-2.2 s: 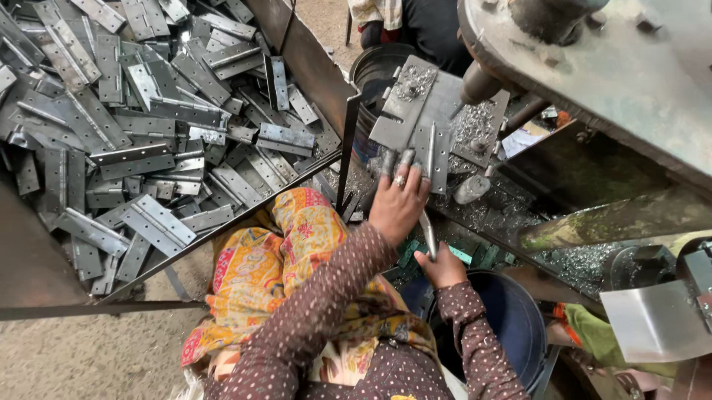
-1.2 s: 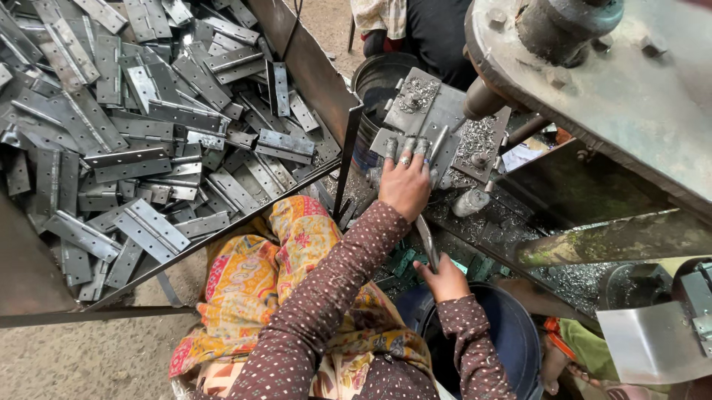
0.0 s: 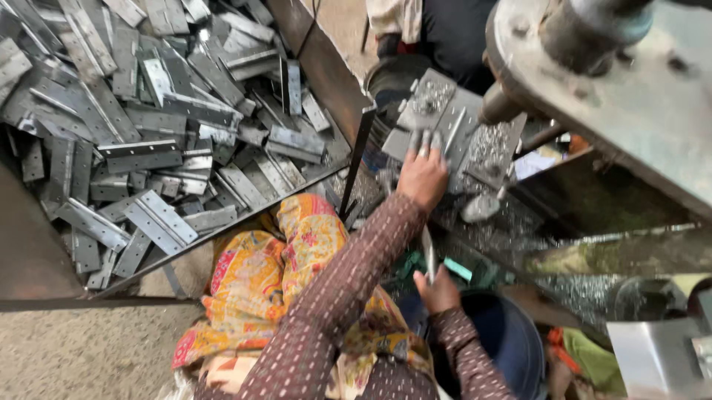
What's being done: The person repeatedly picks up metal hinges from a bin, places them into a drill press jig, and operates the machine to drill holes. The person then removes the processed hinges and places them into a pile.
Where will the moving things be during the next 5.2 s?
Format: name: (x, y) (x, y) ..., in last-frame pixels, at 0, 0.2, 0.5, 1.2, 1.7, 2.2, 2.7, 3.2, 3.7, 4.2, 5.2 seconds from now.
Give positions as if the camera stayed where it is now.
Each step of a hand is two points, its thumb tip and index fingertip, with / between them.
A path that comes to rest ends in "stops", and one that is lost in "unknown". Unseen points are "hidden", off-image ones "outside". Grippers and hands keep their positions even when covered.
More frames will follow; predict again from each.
steel hinge: (454, 131) (454, 124) (457, 122) (463, 108) (463, 108) (463, 108) (463, 108) (463, 108) (463, 108) (463, 108) hidden
steel hinge: hidden hidden hidden hidden (197, 152) (211, 149) (362, 141) (435, 155) (445, 150) (444, 152) (453, 125)
bent metal lever handle: (428, 252) (418, 255) (419, 251) (429, 246) (441, 238) (443, 243) (437, 238) (432, 240) (429, 244) (418, 254) (414, 255)
left hand: (438, 161)/(436, 152) (445, 153)/(439, 149) (438, 166)/(437, 154) (401, 182)/(403, 165) (210, 161)/(203, 155) (228, 154)/(217, 144) (364, 169)/(365, 161) (437, 189)/(419, 172) (429, 184)/(426, 174) (433, 178)/(426, 164) (437, 161)/(438, 143)
right hand: (418, 273)/(429, 276) (408, 271)/(418, 273) (409, 271)/(419, 272) (412, 266)/(425, 267) (428, 263)/(441, 269) (430, 267)/(444, 274) (428, 263)/(447, 266) (421, 263)/(441, 267) (418, 268)/(436, 271) (408, 271)/(420, 273) (401, 271)/(413, 274)

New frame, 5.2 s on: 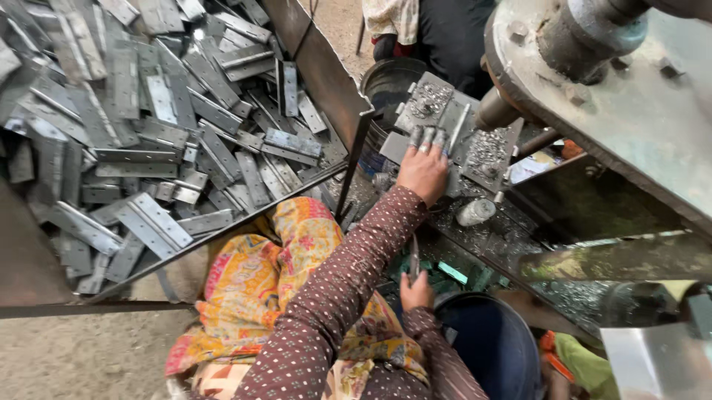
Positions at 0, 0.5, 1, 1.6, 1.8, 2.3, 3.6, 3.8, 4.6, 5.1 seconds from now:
steel hinge: (456, 126) (463, 113) (442, 160) (439, 156) (432, 153) (446, 152) (462, 120) (461, 119) (461, 110) (461, 110)
bent metal lever handle: (415, 256) (413, 253) (429, 251) (429, 248) (429, 248) (413, 254) (419, 250) (429, 248) (436, 244) (433, 244)
left hand: (441, 162)/(441, 144) (443, 143)/(440, 140) (426, 203)/(427, 183) (454, 167)/(452, 155) (443, 179)/(419, 160) (439, 172)/(432, 167) (441, 168)/(439, 161) (439, 160)/(436, 158) (284, 169)/(261, 156) (258, 171)/(244, 165)
right hand: (402, 272)/(414, 275) (407, 270)/(417, 271) (417, 270)/(431, 275) (417, 269)/(431, 276) (415, 270)/(429, 276) (406, 268)/(417, 269) (403, 269)/(412, 271) (416, 273)/(431, 276) (424, 269)/(437, 275) (421, 268)/(436, 275)

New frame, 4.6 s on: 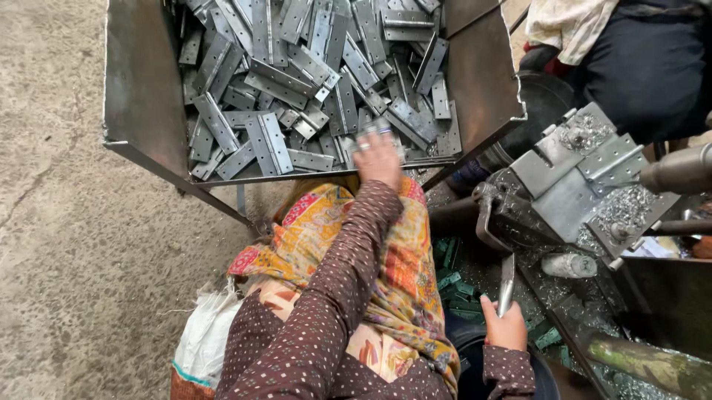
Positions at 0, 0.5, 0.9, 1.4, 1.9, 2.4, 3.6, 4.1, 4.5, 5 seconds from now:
steel hinge: (369, 142) (370, 137) (580, 149) (573, 208) (590, 205) (587, 203) (613, 179) stops
bent metal lever handle: (506, 282) (505, 281) (503, 284) (504, 283) (482, 285) (482, 281) (488, 283) (488, 282) (476, 281) (469, 279)
left hand: (397, 147)/(382, 125) (367, 138)/(356, 126) (516, 162)/(535, 153) (547, 237)/(542, 203) (547, 220)/(549, 207) (551, 215)/(553, 203) (565, 208)/(564, 201) (555, 204)/(551, 199) stops
right hand: (483, 300)/(492, 312) (483, 299)/(493, 313) (481, 301)/(494, 313) (480, 302)/(500, 317) (464, 296)/(473, 306) (466, 294)/(477, 302) (468, 300)/(479, 313) (465, 297)/(477, 308) (456, 294)/(465, 303) (454, 291)/(461, 298)

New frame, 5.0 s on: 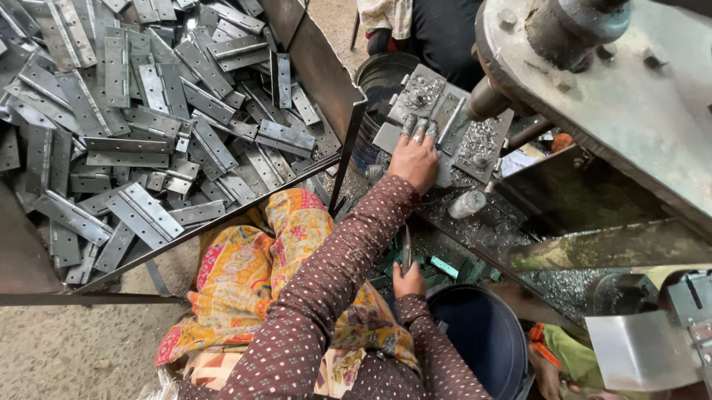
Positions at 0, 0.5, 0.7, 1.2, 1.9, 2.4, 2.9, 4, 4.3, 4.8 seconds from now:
steel hinge: (449, 119) (458, 106) (459, 101) (434, 176) (427, 134) (439, 141) (441, 142) (442, 123) (440, 128) (452, 111)
bent metal lever handle: (406, 247) (422, 244) (414, 242) (425, 246) (426, 239) (417, 245) (422, 240) (414, 242) (412, 246) (425, 237)
left hand: (430, 156)/(427, 148) (438, 139)/(433, 136) (438, 138)/(434, 137) (419, 205)/(419, 191) (427, 151)/(418, 128) (428, 173)/(424, 163) (425, 170)/(421, 165) (431, 153)/(425, 149) (428, 159)/(421, 158) (438, 145)/(433, 136)
right hand: (398, 264)/(407, 267) (411, 265)/(422, 268) (398, 261)/(409, 262) (412, 264)/(426, 269) (414, 262)/(427, 267) (408, 262)/(419, 266) (410, 265)/(424, 268) (405, 260)/(416, 264) (403, 260)/(414, 266) (412, 265)/(424, 270)

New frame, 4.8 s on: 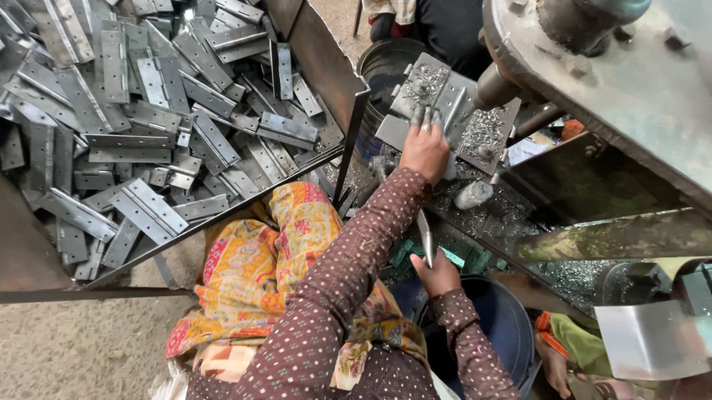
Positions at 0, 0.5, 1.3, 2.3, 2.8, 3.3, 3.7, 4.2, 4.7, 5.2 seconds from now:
steel hinge: (453, 108) (454, 109) (459, 95) (459, 95) (459, 95) (459, 95) (459, 95) hidden hidden hidden
steel hinge: (288, 130) (288, 130) (275, 129) (395, 114) (423, 128) (447, 140) (448, 135) (446, 124) (457, 110) (459, 104)
bent metal lever handle: (426, 236) (420, 243) (433, 231) (428, 233) (429, 235) (428, 236) (412, 241) (410, 245) (422, 240) (427, 237)
left hand: (439, 143)/(433, 133) (435, 150)/(430, 142) (327, 142)/(326, 130) (396, 149)/(398, 128) (409, 153)/(400, 132) (430, 178)/(426, 168) (425, 175)/(423, 164) (431, 152)/(428, 145) (438, 144)/(435, 139) (436, 147)/(433, 145)
right hand: (413, 264)/(426, 269) (409, 263)/(421, 268) (425, 258)/(440, 267) (416, 257)/(433, 259) (417, 258)/(434, 259) (416, 260)/(432, 266) (399, 261)/(410, 264) (403, 258)/(416, 258) (412, 262)/(424, 266) (415, 268)/(430, 273)

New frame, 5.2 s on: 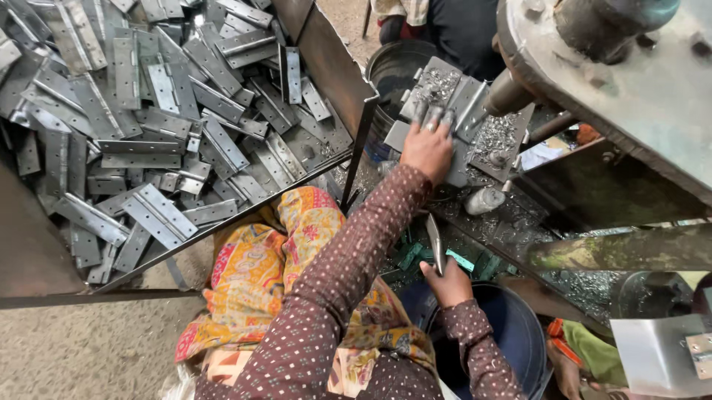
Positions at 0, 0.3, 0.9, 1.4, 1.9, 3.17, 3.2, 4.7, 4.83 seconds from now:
steel hinge: (468, 109) (470, 101) (448, 184) (429, 145) (452, 143) (456, 123) (455, 122) (457, 105) (458, 108)
bent metal lever handle: (435, 241) (420, 246) (433, 239) (432, 243) (431, 240) (431, 239) (428, 240) (415, 247) (422, 248)
left hand: (444, 152)/(441, 149) (445, 140)/(439, 141) (430, 211)/(433, 195) (440, 171)/(444, 159) (446, 168)/(438, 156) (445, 155)/(439, 146) (442, 152)/(439, 145) (440, 152)/(436, 146) (427, 186)/(427, 173)
right hand: (422, 273)/(437, 277) (404, 262)/(415, 266) (421, 266)/(437, 269) (421, 265)/(435, 269) (419, 266)/(432, 272) (418, 265)/(431, 269) (419, 264)/(432, 268) (404, 264)/(414, 264) (410, 267)/(424, 268)

